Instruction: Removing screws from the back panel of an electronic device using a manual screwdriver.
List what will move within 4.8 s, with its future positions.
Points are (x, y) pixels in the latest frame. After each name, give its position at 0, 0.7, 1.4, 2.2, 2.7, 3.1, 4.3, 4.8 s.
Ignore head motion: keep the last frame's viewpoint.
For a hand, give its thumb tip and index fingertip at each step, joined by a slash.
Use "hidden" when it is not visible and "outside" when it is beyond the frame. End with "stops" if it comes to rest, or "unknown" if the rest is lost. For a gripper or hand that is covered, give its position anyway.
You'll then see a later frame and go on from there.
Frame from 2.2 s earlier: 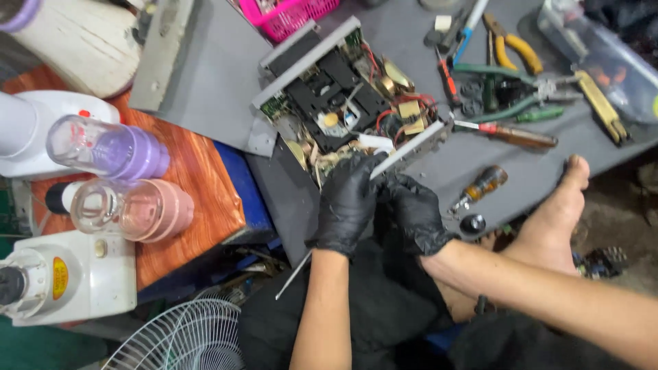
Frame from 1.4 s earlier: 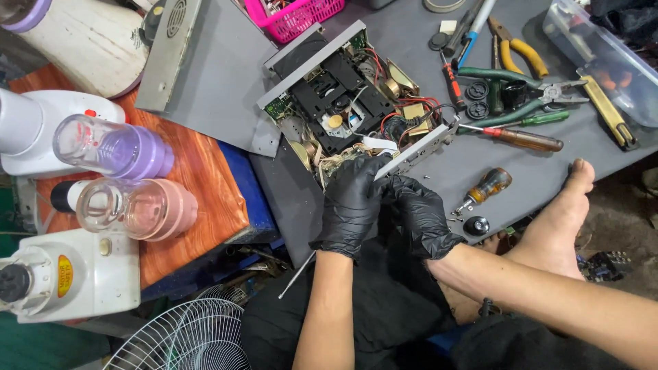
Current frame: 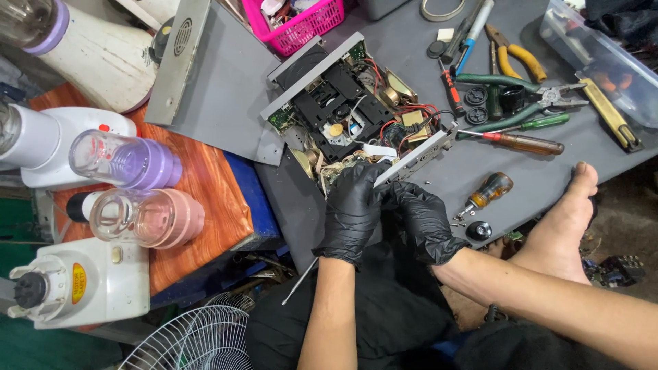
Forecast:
left hand: (385, 185)/(387, 171) (384, 186)/(387, 169) (384, 185)/(388, 169) (388, 187)/(388, 168) (383, 187)/(385, 167) (378, 192)/(379, 171) (462, 180)/(435, 153) (471, 199)/(452, 181)
right hand: (385, 220)/(382, 194) (392, 218)/(387, 194) (385, 215)/(386, 191) (394, 193)/(394, 194) (389, 207)/(391, 201) (405, 204)/(409, 200) unknown

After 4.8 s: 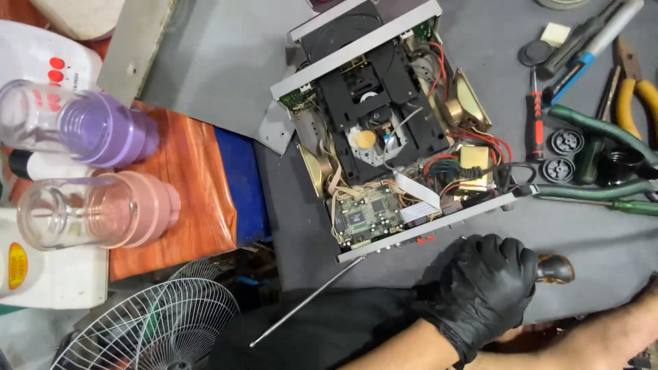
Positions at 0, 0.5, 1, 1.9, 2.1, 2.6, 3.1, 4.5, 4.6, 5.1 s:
stubby amber-handled screwdriver: (549, 269) (549, 269) (549, 269) (509, 268) (514, 269) (526, 255) (526, 250) (495, 315) (495, 315) (494, 302)
small silver screw: (466, 227) (466, 227) (466, 227) (466, 227) (466, 227) hidden hidden (449, 261) (451, 263) (463, 264)
left hand: (527, 288)/(511, 259) (520, 302)/(507, 263) (518, 282)/(509, 266) (491, 298)/(494, 260) (446, 294)/(443, 264) (468, 267)/(479, 242) (474, 276)/(484, 269) (452, 273)/(469, 265) (455, 275)/(473, 270) (479, 286)/(488, 280)

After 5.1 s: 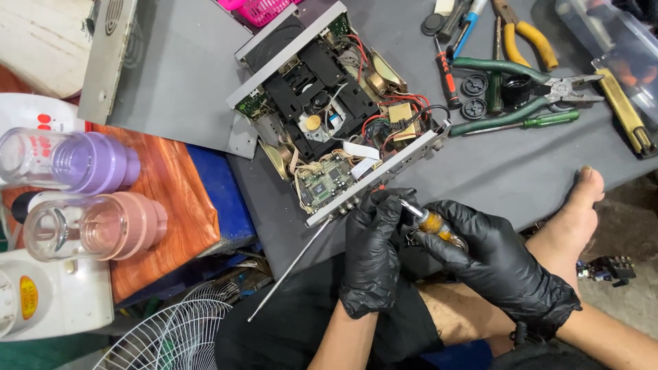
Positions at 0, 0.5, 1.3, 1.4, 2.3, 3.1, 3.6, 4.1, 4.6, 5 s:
stubby amber-handled screwdriver: (435, 224) (439, 221) (438, 226) (438, 227) (443, 237) (438, 234) (442, 236) (433, 222) (433, 219) (433, 211)
small silver screw: (402, 200) (406, 198) (406, 204) (403, 205) (406, 215) (401, 212) (409, 215) (406, 201) (406, 199) (400, 185)
left hand: (396, 199)/(406, 194) (400, 200)/(404, 191) (400, 200)/(416, 198) (394, 200)/(414, 200) (395, 209)/(398, 196) (389, 205)/(414, 199) (403, 207)/(423, 203) (398, 197)/(398, 186) (406, 191)/(404, 192) (407, 192)/(400, 185)
right hand: (428, 243)/(423, 212) (428, 239)/(428, 207) (427, 244)/(426, 211) (427, 246)/(423, 214) (431, 254)/(428, 227) (428, 250)/(428, 226) (432, 253)/(429, 223) (423, 241)/(425, 209) (420, 230)/(429, 213) (420, 228)/(426, 212)

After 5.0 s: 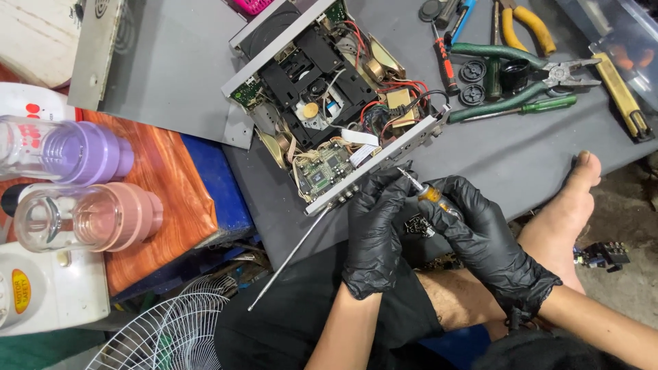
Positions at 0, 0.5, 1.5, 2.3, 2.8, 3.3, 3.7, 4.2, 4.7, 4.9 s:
stubby amber-handled screwdriver: (433, 196) (419, 196) (410, 191) (408, 184) (411, 194) (409, 197) (415, 197) (415, 204) (420, 195) (412, 197)
small silver screw: (400, 171) (389, 170) (390, 171) (382, 165) stops
left hand: (408, 177)/(400, 171) (396, 172)/(389, 167) (386, 162)/(387, 164) (395, 167)/(391, 162) (393, 172)/(397, 170) (410, 173)/(414, 171) (409, 179)/(415, 176) (417, 178)/(418, 177) (410, 175)/(417, 180) (405, 179)/(415, 180)
right hand: (420, 213)/(426, 198) (406, 202)/(408, 195) (398, 190)/(400, 190) (401, 191)/(400, 191) (401, 211)/(413, 193) (415, 211)/(406, 201) (414, 225)/(416, 194) (413, 222)/(420, 203) (424, 212)/(431, 199) (418, 209)/(417, 201)

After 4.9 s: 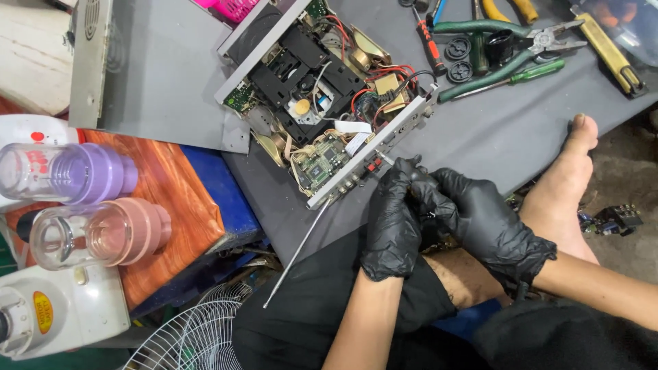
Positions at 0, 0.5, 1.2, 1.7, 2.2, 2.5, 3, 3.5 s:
left hand: (405, 163)/(415, 162) (403, 158)/(408, 160) (404, 170)/(412, 165) (395, 173)/(411, 160) (398, 168)/(420, 159) (405, 171)/(415, 165) (403, 169)/(417, 161) (411, 169)/(410, 163)
right hand: (419, 188)/(418, 181) (418, 202)/(423, 177) (424, 206)/(430, 181) (424, 204)/(420, 189) (466, 181)/(462, 171) (422, 202)/(427, 182) (416, 207)/(421, 201) (418, 210)/(416, 183)

